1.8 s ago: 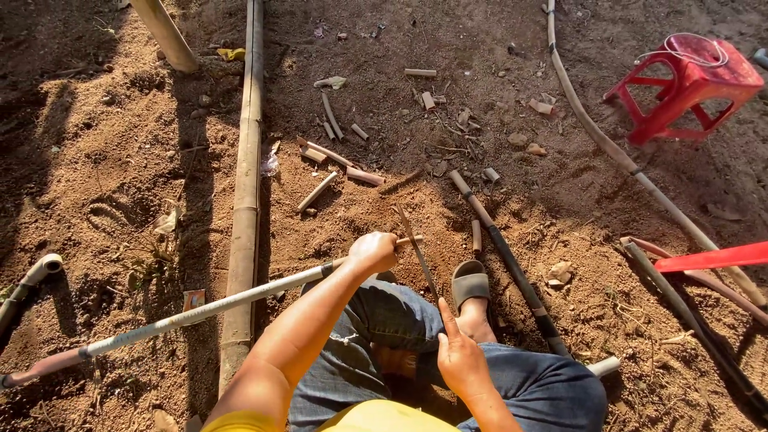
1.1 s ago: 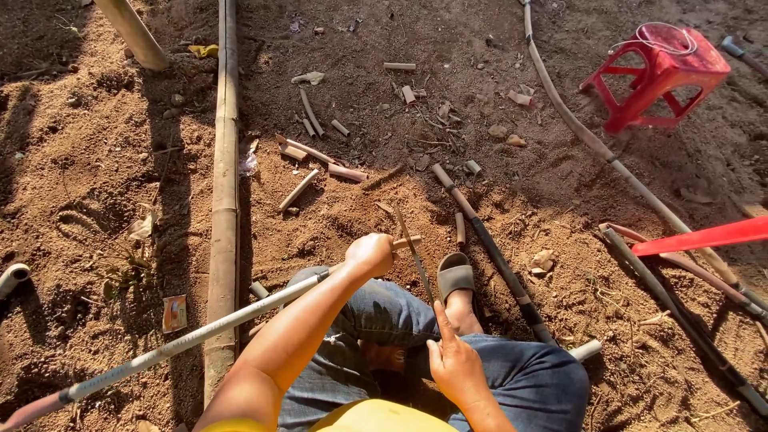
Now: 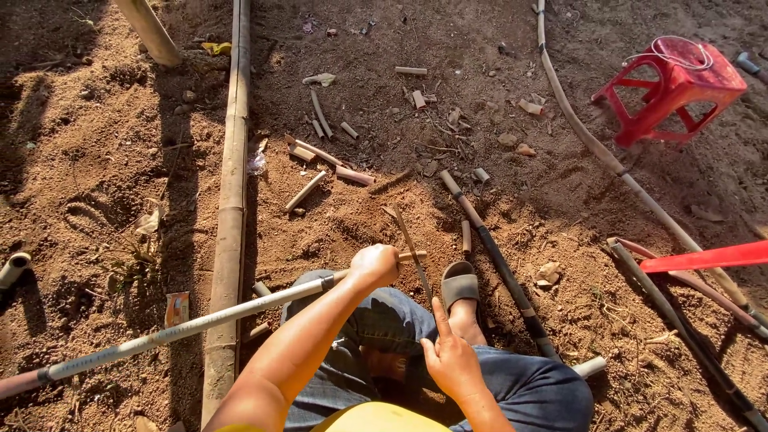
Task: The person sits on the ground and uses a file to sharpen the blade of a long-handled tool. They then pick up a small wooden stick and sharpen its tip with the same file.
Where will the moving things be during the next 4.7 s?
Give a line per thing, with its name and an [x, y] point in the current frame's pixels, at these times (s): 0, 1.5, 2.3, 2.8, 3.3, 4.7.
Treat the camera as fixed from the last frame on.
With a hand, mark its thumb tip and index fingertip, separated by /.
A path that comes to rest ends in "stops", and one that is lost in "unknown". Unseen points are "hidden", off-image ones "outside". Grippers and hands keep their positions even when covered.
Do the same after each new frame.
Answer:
long grey jointed pipe with a tan tip: [198, 324] [293, 297] [199, 334] stops
thin metal file blade: [414, 256] hidden [410, 264] [409, 261] [406, 263] [421, 288]
right hand: [428, 345]/[439, 300] [427, 359]/[438, 313] [422, 357]/[435, 310] [421, 354]/[433, 308] [417, 351]/[431, 306] [442, 349]/[436, 325]

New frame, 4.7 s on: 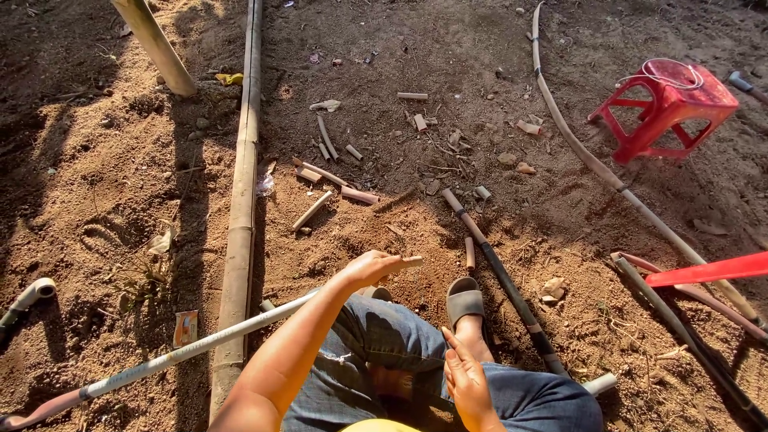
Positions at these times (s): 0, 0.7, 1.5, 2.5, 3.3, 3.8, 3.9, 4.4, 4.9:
long grey jointed pipe with a tan tip: [210, 342] [206, 346] [211, 335] [214, 335] [220, 334] [227, 340] [226, 341] [219, 342] [228, 339]
left hand: [405, 260]/[393, 278] [405, 266]/[395, 281] [416, 274]/[395, 291] [405, 263]/[392, 287] [418, 264]/[403, 281] [410, 244]/[399, 268] [412, 246]/[402, 269] [417, 262]/[407, 277] [404, 253]/[394, 274]
right hand: [448, 354]/[442, 330] [446, 354]/[433, 342] [449, 350]/[435, 341] [444, 353]/[429, 343] [450, 352]/[433, 342] [448, 352]/[431, 341] [448, 344]/[433, 334] [452, 353]/[438, 344] [447, 354]/[430, 346]

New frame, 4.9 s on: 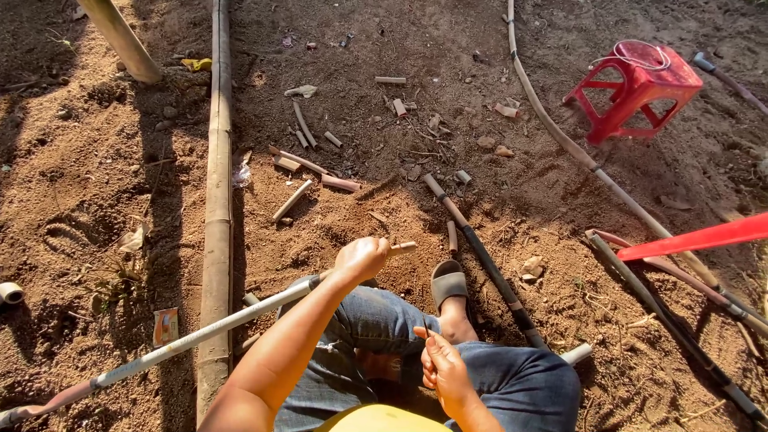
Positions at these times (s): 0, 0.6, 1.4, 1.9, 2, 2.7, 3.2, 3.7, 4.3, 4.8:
long grey jointed pipe with a tan tip: [206, 331] [231, 320] [276, 294] [277, 298] [265, 302] [199, 307] stops
thin metal file blade: [409, 282] [407, 291] [399, 263] [399, 263] [401, 284] [408, 285] [402, 283] [400, 285] stops
left hand: [387, 241]/[377, 261] [383, 242]/[369, 257] [382, 246]/[366, 273] [386, 250]/[373, 273] [382, 246]/[367, 273] [386, 252]/[374, 264] [381, 247]/[371, 263] stops

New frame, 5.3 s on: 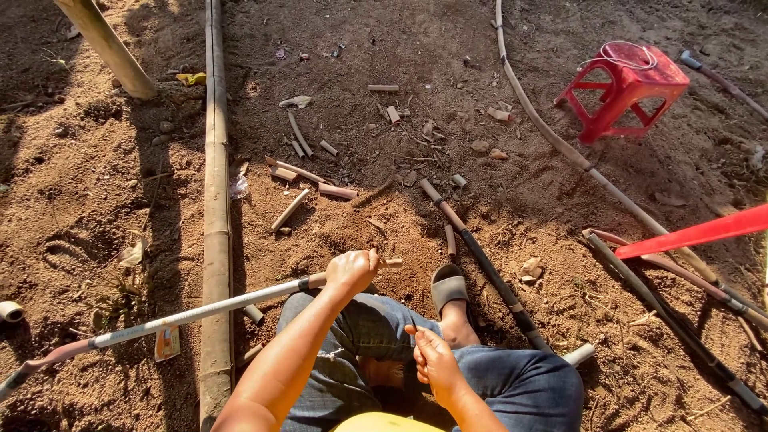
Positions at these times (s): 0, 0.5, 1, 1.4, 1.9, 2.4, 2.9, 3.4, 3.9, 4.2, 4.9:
thin metal file blade: [394, 283] [395, 284] [397, 286] [400, 300] [400, 297] [396, 292] [390, 288] [387, 278] [391, 283] [396, 297] [393, 280]
right hand: [419, 332]/[404, 329] [420, 334]/[405, 331] [424, 337]/[408, 335] [427, 348]/[411, 344] [426, 346]/[409, 342] [419, 343]/[405, 339] [417, 334]/[401, 332] [413, 325]/[397, 324] [412, 329]/[396, 327] [421, 343]/[404, 340] [417, 327]/[400, 327]

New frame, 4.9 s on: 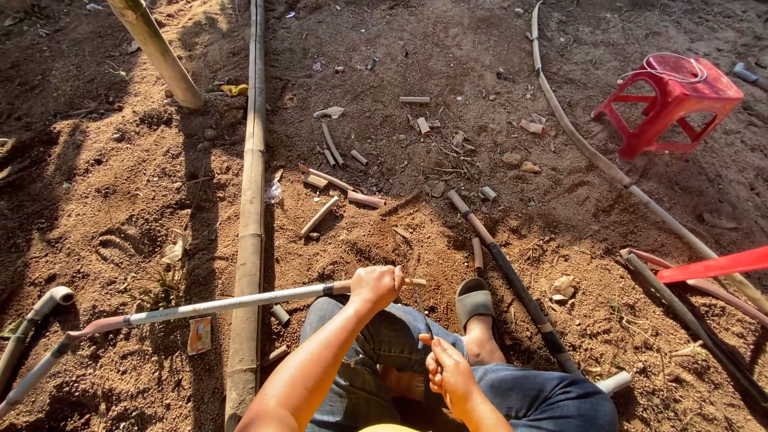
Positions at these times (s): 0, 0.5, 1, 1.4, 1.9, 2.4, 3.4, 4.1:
long grey jointed pipe with a tan tip: [228, 304] [225, 305] [237, 304] [252, 325] [247, 321] [225, 369] [204, 364] [206, 366]
thin metal file blade: [415, 292] [419, 311] [427, 311] [427, 299] [431, 301] [431, 291] [410, 275] [413, 281]
left hand: [401, 267]/[387, 287] [400, 265]/[386, 287] [405, 264]/[385, 273] [401, 250]/[389, 272] [400, 274]/[390, 275] [392, 278]/[390, 279] [382, 271]/[380, 278] [384, 271]/[382, 279]
right hand: [438, 341]/[421, 339] [443, 363]/[427, 362] [442, 375]/[435, 374] [448, 376]/[436, 369] [456, 381]/[444, 375] [456, 371]/[458, 339] [443, 366]/[441, 325] [446, 370]/[446, 327]

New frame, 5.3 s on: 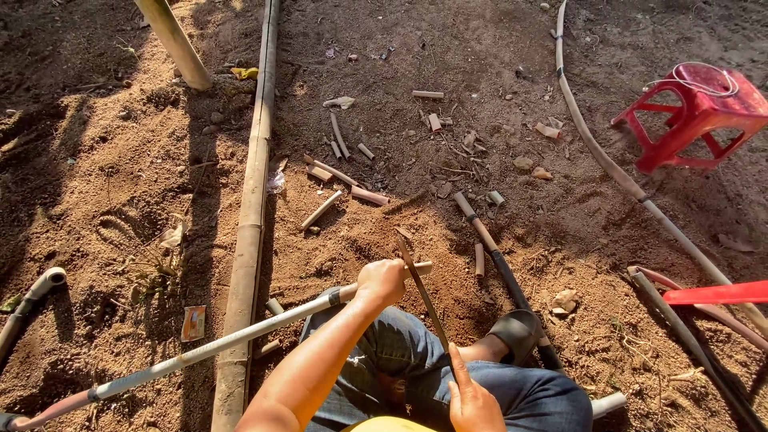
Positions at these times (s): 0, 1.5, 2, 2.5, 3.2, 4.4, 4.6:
long grey jointed pipe with a tan tip: [216, 346] [219, 362] [230, 372] [224, 377] [237, 372] stops
thin metal file blade: [422, 292] [399, 309] [405, 309] [405, 307] [404, 317] [399, 313] [399, 308]
left hand: [394, 270]/[392, 278] [367, 292]/[359, 289] [379, 309]/[375, 303] [382, 290]/[384, 304] [375, 283]/[369, 304] [380, 287]/[373, 307] [382, 287]/[375, 308]
right hand: [451, 388]/[455, 345] [439, 397]/[442, 356] [446, 394]/[445, 359] [446, 393]/[444, 362] [448, 394]/[447, 373] [431, 383]/[420, 379] [432, 383]/[421, 378]

